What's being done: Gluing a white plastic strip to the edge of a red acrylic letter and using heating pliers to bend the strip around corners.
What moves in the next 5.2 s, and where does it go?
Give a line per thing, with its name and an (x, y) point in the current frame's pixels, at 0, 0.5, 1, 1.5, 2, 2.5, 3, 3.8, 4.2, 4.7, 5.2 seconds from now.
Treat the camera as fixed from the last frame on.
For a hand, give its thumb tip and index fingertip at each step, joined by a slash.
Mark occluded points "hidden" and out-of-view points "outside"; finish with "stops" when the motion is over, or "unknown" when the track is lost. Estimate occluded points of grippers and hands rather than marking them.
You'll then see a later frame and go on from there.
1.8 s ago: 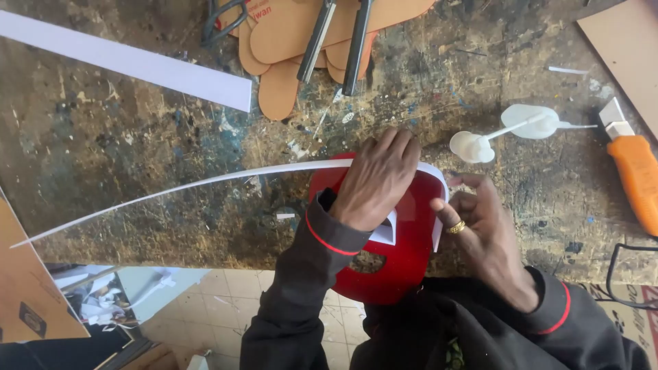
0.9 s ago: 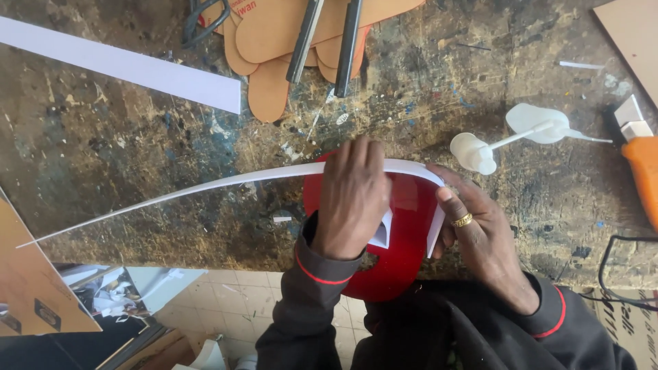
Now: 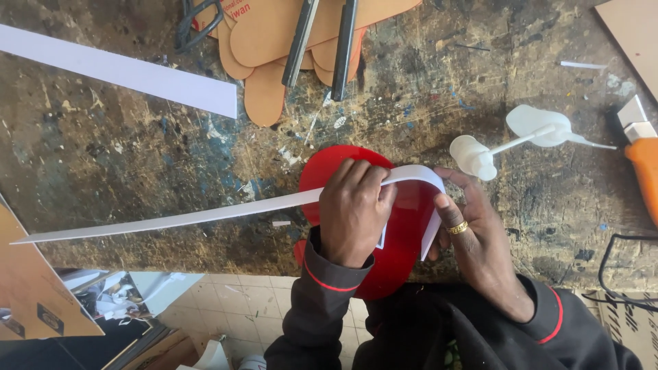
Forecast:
long white plastic strip: (288, 200) (286, 189) (283, 183) (284, 179) (286, 177) (282, 171) (284, 174) (283, 177) (282, 173) (277, 183) (281, 179)
red acrylic letter: (389, 220) (358, 212) (355, 208) stops
left hand: (388, 179)/(386, 173) (396, 179)/(392, 165) (388, 175)/(389, 170) (386, 177)/(391, 172) (387, 176)/(387, 176) (384, 174)/(385, 189) (377, 174)/(379, 191) (378, 178)/(372, 194) (381, 177)/(375, 187) (374, 184)/(372, 186) (364, 195)/(374, 203)
right hand: (439, 199)/(436, 171) (436, 201)/(435, 171) (433, 199)/(429, 174) (430, 197)/(430, 174) (431, 197)/(430, 173) (430, 198)/(431, 175) (433, 206)/(441, 188) (430, 206)/(432, 186) (427, 193)/(421, 180) (417, 187)/(410, 178) (423, 197)/(417, 182)

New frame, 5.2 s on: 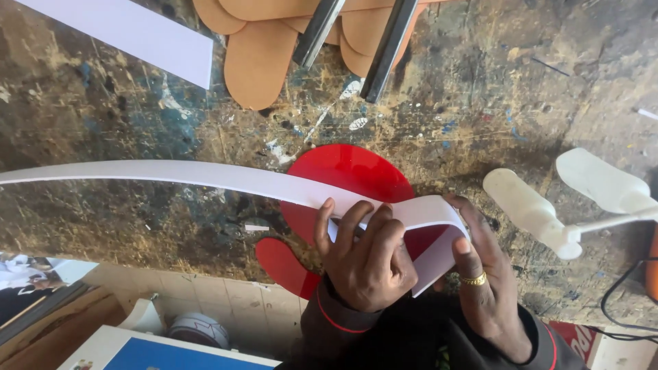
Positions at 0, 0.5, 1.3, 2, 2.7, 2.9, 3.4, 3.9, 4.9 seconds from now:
long white plastic strip: (276, 185) (275, 180) (274, 177) (273, 177) (275, 177) (277, 177) (276, 176) (276, 174) (272, 170)
left hand: (387, 224)/(398, 235) (403, 222)/(401, 230) (411, 225)/(397, 246) (409, 224)/(394, 252) (409, 221)/(396, 253) (410, 224)/(403, 243) stops

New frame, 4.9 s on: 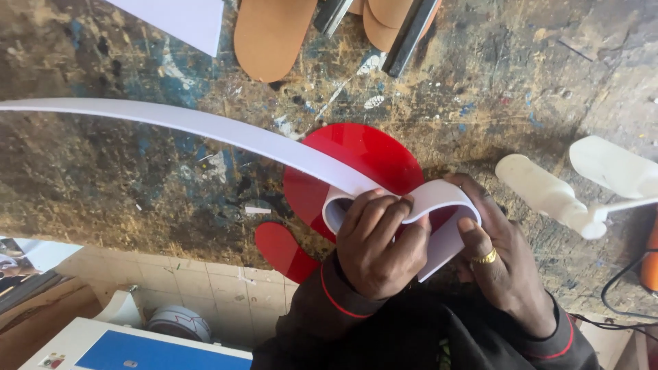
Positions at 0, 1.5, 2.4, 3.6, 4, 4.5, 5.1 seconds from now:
long white plastic strip: (280, 149) (280, 163) (282, 166) (284, 162) (283, 160) (278, 160) (276, 146)
translucent glue bottle with pointed nozzle: (615, 168) (530, 292) (487, 263) (476, 268) (465, 265) (617, 347) (644, 160)
left hand: (424, 206)/(413, 226) (425, 209)/(417, 228) (434, 220)/(422, 239) (433, 216)/(421, 238) (433, 208)/(416, 240) (429, 212)/(413, 244) (425, 199)/(413, 229)
right hand: (463, 218)/(440, 182) (500, 296)/(553, 269) (471, 266)/(497, 250) (458, 269)/(481, 260) (450, 278)/(469, 257) outside (635, 151)/outside

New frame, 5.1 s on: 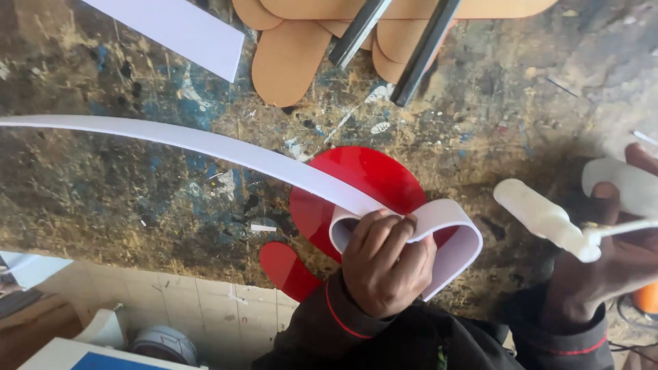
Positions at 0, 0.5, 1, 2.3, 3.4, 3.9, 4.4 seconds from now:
long white plastic strip: (283, 168) (285, 169) (289, 174) (293, 185) stops
left hand: (423, 220)/(412, 249) (425, 222)/(412, 242) (427, 226)/(416, 239) (426, 228)/(417, 245) (418, 220)/(416, 236) (419, 222)/(412, 245) (422, 225)/(415, 244)
right hand: (613, 180)/(633, 166) (493, 262)/(502, 240) (484, 235)/(469, 212) (481, 234)/(467, 228) (469, 231)/(467, 225) (469, 235)/(464, 221) (470, 239)/(465, 227)

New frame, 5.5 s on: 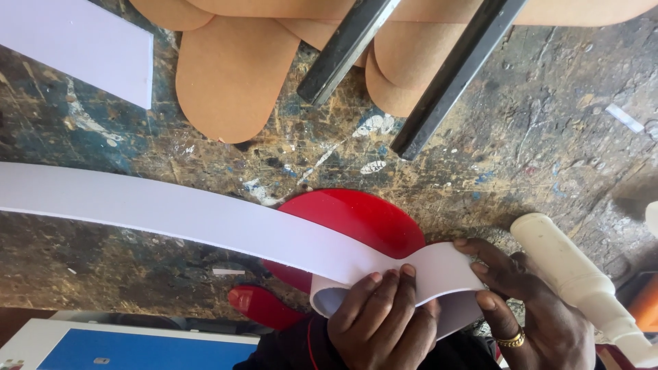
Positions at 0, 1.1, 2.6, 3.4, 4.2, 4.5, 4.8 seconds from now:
long white plastic strip: (259, 232) (270, 249) (256, 224) (259, 222) (257, 273) (257, 286) (261, 295)
left hand: (434, 296)/(422, 304) (430, 301)/(419, 344) (433, 298)/(414, 317) (430, 295)/(416, 314) (439, 310)/(417, 336) (436, 308)/(416, 335) (430, 312)/(415, 337)
right hand: (485, 298)/(476, 274) (483, 299)/(471, 263) (476, 291)/(471, 272) (477, 292)/(472, 275) (535, 338)/(507, 316) (535, 285)/(551, 286) (524, 260)/(585, 245)

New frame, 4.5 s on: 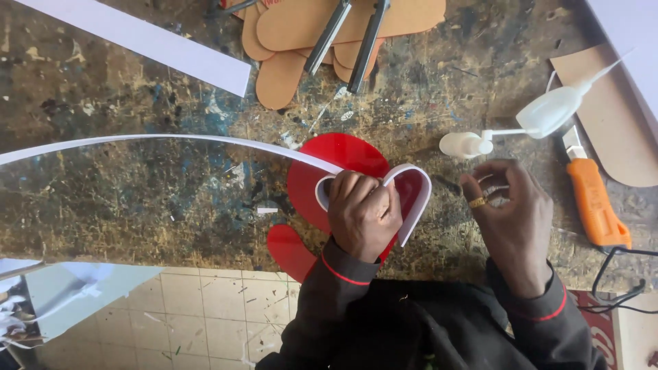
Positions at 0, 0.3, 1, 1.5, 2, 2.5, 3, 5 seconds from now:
long white plastic strip: (282, 151) (284, 155) (279, 156) (274, 154) (274, 153) (276, 152) (274, 154) (267, 149)
white spray bottle with long side nozzle: (464, 145) (468, 142) (543, 27) (474, 232) (509, 211) (549, 11) (543, 25) (543, 25)
left hand: (388, 178)/(381, 205) (385, 181)/(382, 210) (391, 179)/(379, 215) (388, 179)/(378, 215) (393, 181)/(379, 217) (393, 180)/(382, 217) (393, 180)/(380, 215) (371, 188)/(371, 208)
right hand: (465, 179)/(476, 178) (442, 152)/(482, 142) (521, 42)/(535, 26) (454, 220)/(461, 241) (521, 222)/(484, 215) (511, 20)/(558, 40) (437, 48)/(440, 55) unknown

